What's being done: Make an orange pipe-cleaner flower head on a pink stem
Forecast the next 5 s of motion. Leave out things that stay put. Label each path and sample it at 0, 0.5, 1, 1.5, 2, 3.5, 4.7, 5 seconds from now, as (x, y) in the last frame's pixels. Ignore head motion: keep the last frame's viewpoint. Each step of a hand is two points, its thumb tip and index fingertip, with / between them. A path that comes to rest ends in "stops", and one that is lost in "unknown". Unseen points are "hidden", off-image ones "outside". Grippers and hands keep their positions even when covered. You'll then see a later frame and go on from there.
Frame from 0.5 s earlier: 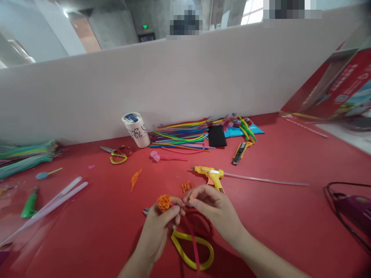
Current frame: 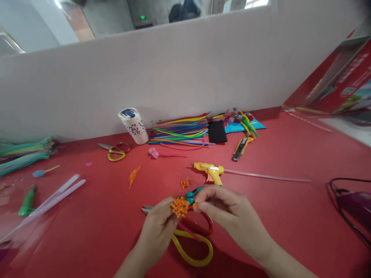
orange pipe-cleaner flower on pink stem: (180, 207) (183, 209) (184, 209) (184, 209) (183, 209) (183, 216) (185, 212) (185, 212)
left hand: (178, 211)/(183, 220) (172, 214)/(178, 225) (172, 214)/(176, 227) (172, 214)/(174, 230) (173, 214)/(176, 230) (181, 223)/(179, 242) (183, 216)/(184, 207) (184, 217)/(185, 208)
right hand: (199, 203)/(197, 207) (202, 209)/(200, 217) (202, 209)/(200, 219) (202, 208)/(198, 218) (200, 208)/(196, 212) (193, 222)/(188, 205) (199, 211)/(194, 219) (199, 213)/(192, 217)

